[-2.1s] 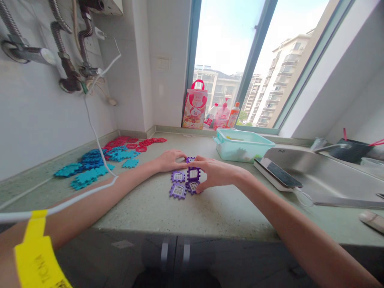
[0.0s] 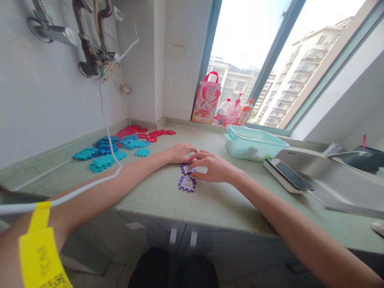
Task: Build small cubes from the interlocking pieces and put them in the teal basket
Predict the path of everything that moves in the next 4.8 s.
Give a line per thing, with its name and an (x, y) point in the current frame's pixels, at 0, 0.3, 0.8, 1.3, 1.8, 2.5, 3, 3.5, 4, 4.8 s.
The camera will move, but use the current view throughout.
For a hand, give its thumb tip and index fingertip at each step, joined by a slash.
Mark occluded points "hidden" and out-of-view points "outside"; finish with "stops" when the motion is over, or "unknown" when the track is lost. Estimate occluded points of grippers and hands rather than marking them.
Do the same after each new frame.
light purple square piece: (187, 170) (187, 169) (207, 150) (203, 153) hidden hidden hidden hidden hidden hidden
light purple square piece: (187, 184) (187, 184) (187, 184) (192, 169) (201, 147) hidden hidden hidden hidden hidden
stack of purple pieces: (203, 156) (203, 156) (203, 156) (203, 156) (203, 156) (204, 156) (204, 156) (264, 125) (259, 135) hidden
left hand: (196, 161)/(198, 155) (192, 153)/(192, 150) (189, 170)/(186, 166) (188, 175)/(192, 167) (201, 152)/(199, 146) (189, 149)/(191, 145) (188, 152)/(190, 148) stops
right hand: (193, 175)/(187, 171) (193, 175)/(189, 173) (209, 153)/(209, 149) (206, 152)/(206, 151) (211, 145)/(211, 142) (202, 163)/(198, 146) (202, 162)/(197, 150) (257, 128)/(264, 119) (253, 135)/(257, 133) (257, 136)/(255, 141)

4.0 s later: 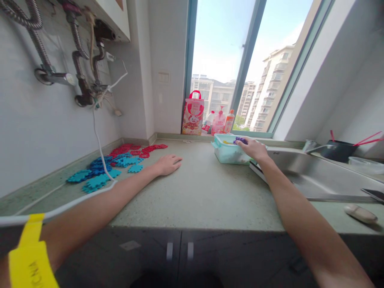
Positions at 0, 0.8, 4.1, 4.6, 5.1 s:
left hand: (180, 164)/(181, 159) (180, 165)/(180, 160) (117, 163)/(117, 156) (133, 146)/(135, 142) (146, 144)/(131, 143)

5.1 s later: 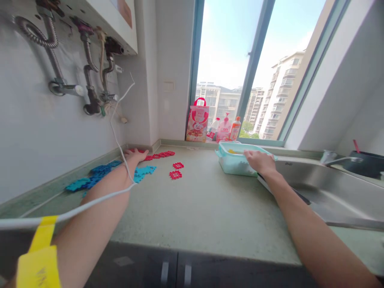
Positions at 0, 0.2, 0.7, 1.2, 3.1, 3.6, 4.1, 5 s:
left hand: (150, 150)/(136, 149) (154, 153)/(140, 152) (174, 158)/(163, 154) (190, 163)/(187, 155) unknown
right hand: (246, 152)/(246, 156) (246, 152)/(245, 156) (246, 151)/(244, 157) (224, 156)/(220, 152) (207, 186)/(204, 182) (206, 186)/(203, 181) (197, 176)/(199, 172) (205, 182)/(203, 178)

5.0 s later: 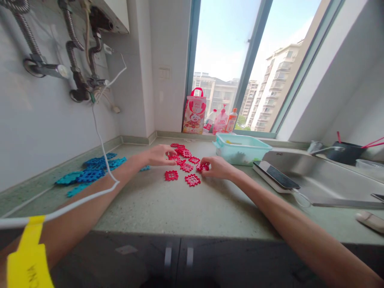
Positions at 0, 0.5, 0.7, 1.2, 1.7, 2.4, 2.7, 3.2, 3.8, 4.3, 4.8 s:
red square piece: (171, 175) (173, 173) (179, 169) (188, 169) hidden hidden hidden hidden hidden hidden hidden
stack of red square pieces: (203, 167) (195, 179) (194, 177) (206, 162) (192, 172) stops
red square piece: (194, 160) (194, 160) (194, 160) (194, 160) (198, 160) (202, 160) (194, 161) hidden hidden hidden hidden
red square piece: hidden hidden hidden hidden hidden (172, 157) (174, 158) (171, 158) (165, 155) (191, 166) hidden
red square piece: hidden hidden hidden hidden hidden hidden hidden (187, 155) (190, 158) (205, 148) (192, 168)
left hand: (176, 166)/(176, 159) (172, 180)/(172, 175) (178, 175)/(179, 169) (188, 175)/(188, 170) (186, 178)/(192, 159) (178, 164)/(174, 158) (180, 163)/(177, 159) (172, 159)/(173, 158) (170, 161)/(167, 159) (192, 170)/(193, 151) (178, 151)/(178, 151)
right hand: (203, 172)/(201, 169) (200, 186)/(190, 181) (198, 185)/(192, 181) (207, 167)/(205, 163) (194, 176)/(190, 166) (203, 163)/(203, 160) (198, 166)/(195, 160) (197, 162)/(193, 154) (193, 161)/(193, 159) (207, 153)/(207, 147) (197, 169)/(193, 166)

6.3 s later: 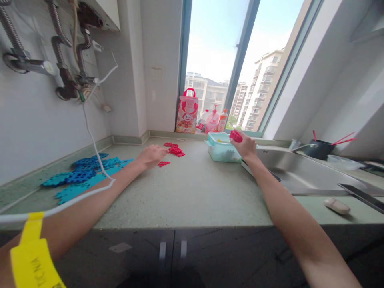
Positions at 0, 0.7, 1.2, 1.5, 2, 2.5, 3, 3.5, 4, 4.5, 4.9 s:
stack of red square pieces: (236, 137) (232, 140) (230, 142) (230, 142) (230, 142) (230, 142) hidden hidden hidden hidden hidden
bunch of red interlocking pieces: (175, 150) (175, 150) (179, 149) (180, 146) (189, 165) (182, 169) (181, 171) (180, 172) (180, 171) (186, 169) (186, 167)
left hand: (168, 150)/(166, 153) (181, 167)/(179, 150) (190, 153)/(183, 140) (188, 151)/(180, 145) (194, 172)/(193, 163) (186, 182)/(190, 165) (179, 175)/(179, 169) (172, 172)/(174, 167) (169, 172)/(171, 166) (189, 173)/(179, 170) (186, 174)/(176, 170)
right hand: (232, 139)/(237, 132) (211, 147)/(206, 138) (198, 158)/(192, 148) (200, 156)/(193, 149) (198, 160)/(192, 155) (193, 165)/(186, 156) (192, 172)/(190, 168) (192, 173)/(191, 169) (192, 174)/(189, 168) (193, 173)/(191, 166) (194, 172)/(193, 165)

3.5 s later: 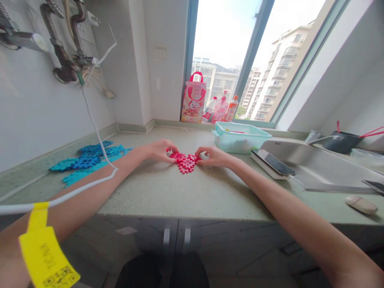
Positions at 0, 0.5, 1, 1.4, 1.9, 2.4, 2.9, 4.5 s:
bunch of red interlocking pieces: (185, 162) (185, 160) (191, 158) (191, 156) (186, 157) stops
left hand: (176, 161)/(178, 156) (173, 161)/(175, 155) (194, 163)/(183, 159) (190, 164)/(180, 160) (183, 161)/(180, 157) (181, 162)/(180, 156) (187, 162)/(186, 154) (161, 145)/(160, 145)
right hand: (197, 163)/(196, 158) (197, 163)/(194, 158) (198, 163)/(196, 156) (199, 162)/(198, 155) (197, 154)/(195, 146) (193, 160)/(190, 154) (194, 156)/(192, 147) (191, 160)/(186, 156)

